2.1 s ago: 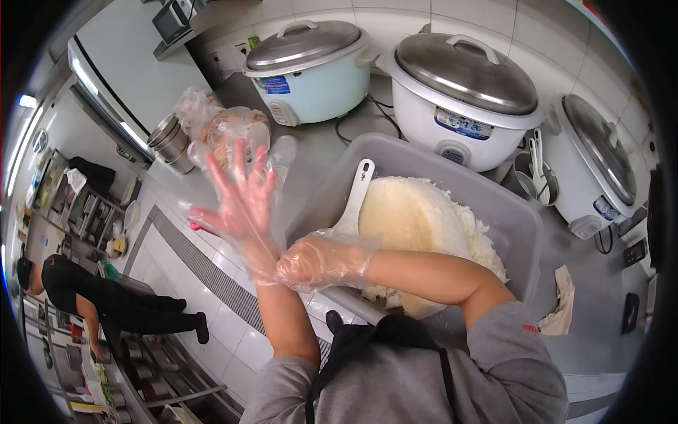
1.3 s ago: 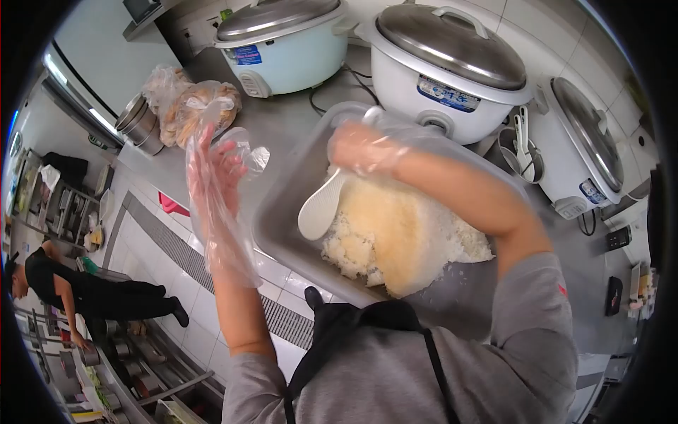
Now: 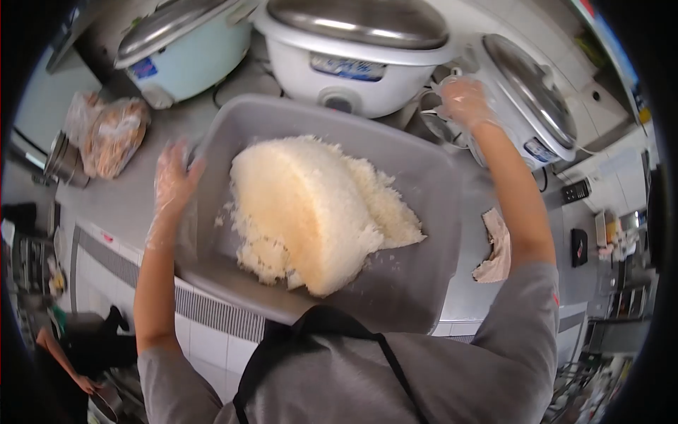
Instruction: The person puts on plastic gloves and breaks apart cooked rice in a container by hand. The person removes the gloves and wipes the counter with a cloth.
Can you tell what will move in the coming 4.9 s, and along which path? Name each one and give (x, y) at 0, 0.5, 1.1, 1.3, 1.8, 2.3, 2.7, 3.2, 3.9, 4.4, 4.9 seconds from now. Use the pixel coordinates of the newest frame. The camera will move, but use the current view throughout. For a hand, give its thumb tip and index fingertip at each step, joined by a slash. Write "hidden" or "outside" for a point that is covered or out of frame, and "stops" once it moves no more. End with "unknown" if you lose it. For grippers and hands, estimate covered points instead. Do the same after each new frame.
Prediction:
white plastic rice paddle: (445, 110) (454, 138) stops
mass of cooked white rice: (311, 212) (308, 218) (311, 241) (312, 241) (314, 247) (317, 243) (321, 247) (314, 253) (320, 251) (321, 251) (327, 247)
left hand: (199, 161)/(184, 142) (298, 142)/(297, 128) (255, 242)/(273, 210) (270, 226)/(272, 200) (274, 204)/(273, 182) (281, 177)/(297, 157) (315, 192)/(327, 173) (301, 205)/(297, 193) (316, 268)/(349, 240) (349, 188)/(338, 183) (340, 202)/(349, 182)
right hand: (442, 105)/(446, 93) (280, 189)/(289, 147) (280, 258)/(292, 201) (289, 229)/(305, 193) (325, 196)/(348, 190) (356, 217)/(366, 197) (318, 191)/(330, 164) (324, 196)/(335, 199) (317, 274)/(351, 234) (354, 198)/(368, 203) (345, 202)/(356, 200)

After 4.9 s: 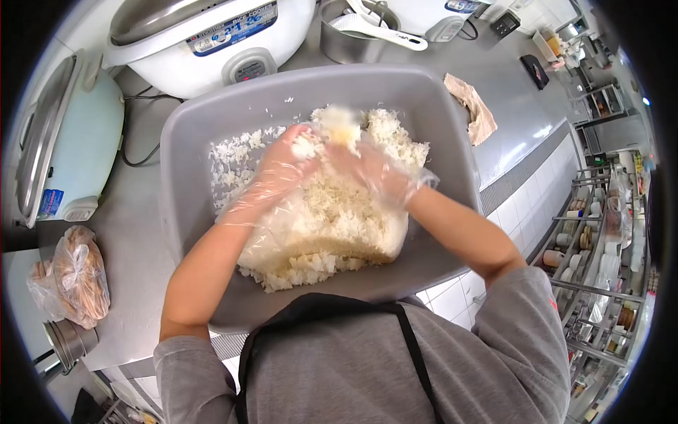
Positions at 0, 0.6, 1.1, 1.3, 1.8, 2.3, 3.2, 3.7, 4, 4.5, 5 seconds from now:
mass of cooked white rice: (328, 204) (319, 207) (299, 211) (295, 215) (286, 221) (298, 208) (299, 217) (309, 207) (321, 208) (315, 194) (302, 203)
left hand: (320, 158)/(312, 133) (270, 120)/(299, 115) (263, 209)/(251, 161) (281, 185)/(278, 151) (282, 161)/(277, 135) (263, 180)/(267, 158) (287, 223)/(292, 176) (302, 193)/(295, 192) (296, 204)/(307, 190) (283, 177)/(279, 124) (265, 183)/(274, 152)
right hand: (326, 155)/(329, 144) (317, 158)/(322, 115) (351, 187)/(358, 137) (295, 202)/(290, 143) (284, 165)/(284, 137) (388, 186)/(384, 157) (318, 228)/(294, 163) (399, 218)/(382, 174) (390, 157)/(389, 139) (394, 171)/(389, 120) (323, 170)/(298, 129)

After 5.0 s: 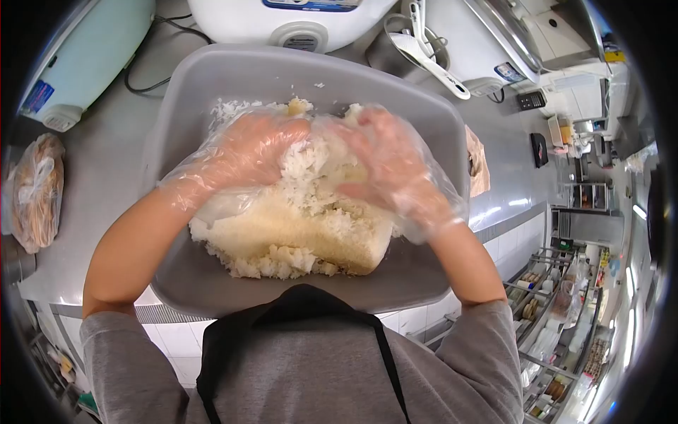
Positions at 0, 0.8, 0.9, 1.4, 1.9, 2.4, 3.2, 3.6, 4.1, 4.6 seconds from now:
mass of cooked white rice: (309, 201) (280, 207) (285, 207) (300, 213) (295, 215) (303, 205) (306, 198) (308, 202) (286, 199) (295, 190)
left hand: (276, 165)/(299, 138) (279, 160)/(286, 147) (294, 155)/(294, 158) (296, 204)/(312, 161) (287, 171)/(268, 139) (285, 170)/(268, 132) (321, 177)/(282, 133) (296, 203)/(300, 157) (225, 190)/(222, 169) (287, 147)/(276, 104)
right hand: (342, 176)/(339, 126) (316, 224)/(302, 197) (321, 226)/(303, 202) (343, 224)/(318, 158) (315, 169)/(284, 133) (300, 125)/(302, 117) (324, 138)/(319, 106) (319, 148)/(302, 130) (320, 193)/(326, 152) (290, 135)/(301, 100)

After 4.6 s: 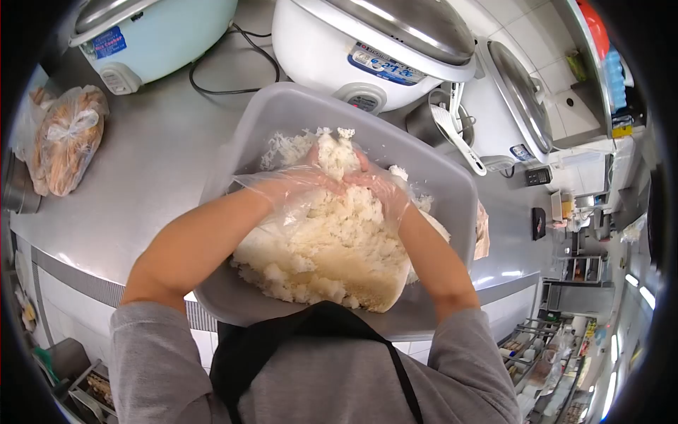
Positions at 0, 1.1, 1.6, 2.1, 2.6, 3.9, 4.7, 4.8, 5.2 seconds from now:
mass of cooked white rice: (334, 228) (336, 223) (335, 235) (332, 229) (332, 233) (333, 256) (369, 248) (367, 251) (362, 239)
left hand: (342, 191)/(334, 150) (306, 299)/(331, 236) (359, 207)/(353, 193) (333, 181)/(324, 168) (354, 165)/(348, 142) (352, 241)/(353, 183) (392, 225)/(407, 176) (402, 240)/(416, 182) (398, 215)/(398, 180)
right hand: (342, 181)/(351, 151) (345, 294)/(343, 248) (362, 230)/(364, 209) (379, 223)/(382, 183) (340, 189)/(341, 161) (339, 233)/(362, 193) (424, 267)/(427, 205) (414, 262)/(416, 203) (415, 230)/(426, 182)

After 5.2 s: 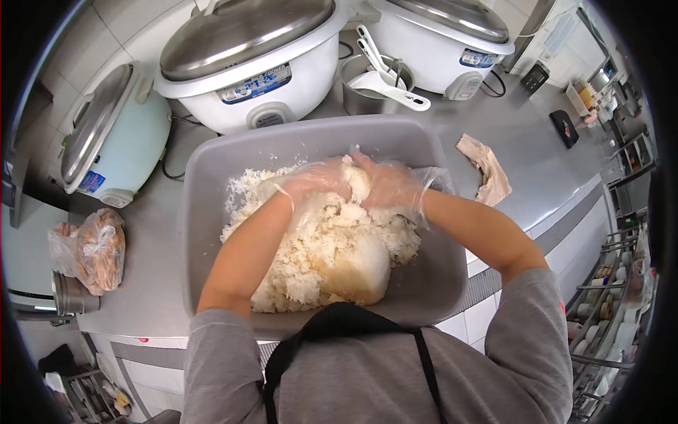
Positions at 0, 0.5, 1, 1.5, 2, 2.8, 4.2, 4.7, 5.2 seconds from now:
mass of cooked white rice: (320, 238) (302, 242) (301, 240) (305, 237) (300, 241) (296, 237) (294, 240) (301, 233) (299, 243)
left hand: (346, 200)/(343, 166) (280, 271)/(281, 190) (306, 286)/(320, 221) (297, 276)/(304, 228) (306, 214)/(300, 193) (269, 263)/(266, 213) (253, 169)/(260, 174) (266, 286)/(264, 215) (301, 243)/(290, 195)
right hand: (367, 207)/(359, 154) (312, 247)/(288, 207) (357, 260)/(313, 210) (359, 239)/(324, 181) (319, 204)/(316, 163) (323, 270)/(291, 216) (280, 201)/(276, 187) (365, 225)/(355, 191) (293, 236)/(281, 186)

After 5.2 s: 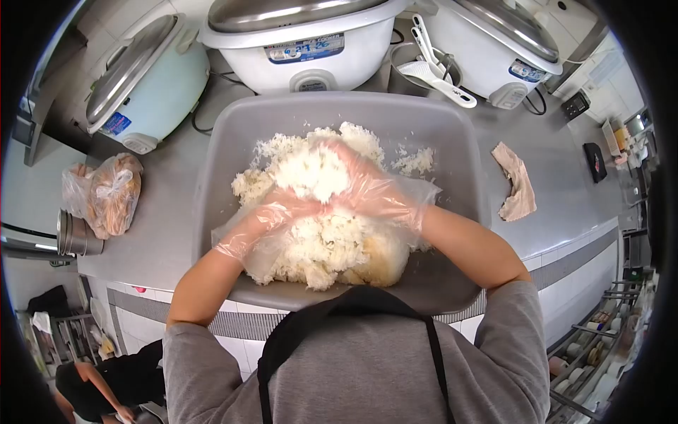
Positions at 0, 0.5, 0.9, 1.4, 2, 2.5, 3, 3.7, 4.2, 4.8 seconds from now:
mass of cooked white rice: (326, 212) (331, 212) (313, 209) (306, 212) (318, 205) (319, 205) (325, 203) (337, 205) (343, 209) (343, 206)
left hand: (330, 211)/(326, 162) (317, 165)/(311, 126) (273, 277)/(252, 223) (278, 231)/(285, 188) (281, 146)/(264, 136) (324, 162)/(330, 119) (323, 97)/(325, 105) (394, 182)/(389, 144) (364, 140)/(360, 118) (331, 180)/(315, 136)
right hand: (322, 203)/(318, 151) (351, 167)/(348, 126) (357, 268)/(312, 225) (309, 217)/(268, 184) (371, 175)/(365, 145) (323, 172)/(324, 148) (345, 148)/(337, 136) (380, 169)/(377, 152) (362, 144)/(369, 129) (365, 245)/(370, 198)

